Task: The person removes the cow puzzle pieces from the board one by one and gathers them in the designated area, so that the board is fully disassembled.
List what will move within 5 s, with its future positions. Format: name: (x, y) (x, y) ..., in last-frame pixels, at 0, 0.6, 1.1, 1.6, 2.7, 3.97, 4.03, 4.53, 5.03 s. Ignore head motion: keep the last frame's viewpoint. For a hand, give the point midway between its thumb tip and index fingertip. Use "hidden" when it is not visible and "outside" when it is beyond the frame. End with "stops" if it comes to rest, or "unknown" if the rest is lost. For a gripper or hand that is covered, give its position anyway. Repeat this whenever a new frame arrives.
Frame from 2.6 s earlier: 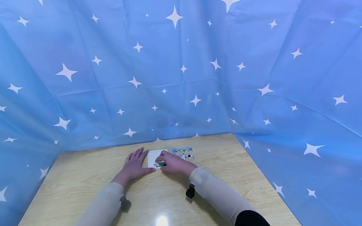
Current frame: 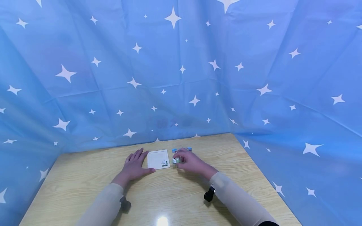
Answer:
green and white puzzle piece: (176, 161) (184, 161) (185, 163) (185, 164) (185, 164) hidden hidden hidden hidden
right hand: (179, 162) (187, 163) (188, 165) (189, 166) (189, 166) (169, 163) (168, 164) stops

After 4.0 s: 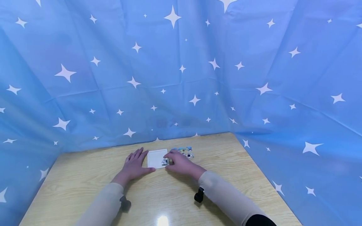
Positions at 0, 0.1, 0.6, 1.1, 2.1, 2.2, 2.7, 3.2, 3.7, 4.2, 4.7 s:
cow puzzle corner piece: (165, 163) (165, 163) (165, 163) (165, 163) (165, 162) (165, 162) (165, 161) (168, 159) (178, 158) (186, 159) (190, 160)
right hand: (169, 163) (168, 163) (166, 165) (166, 165) (167, 165) (167, 165) (167, 164) (169, 161) (179, 160) (187, 160) (192, 161)

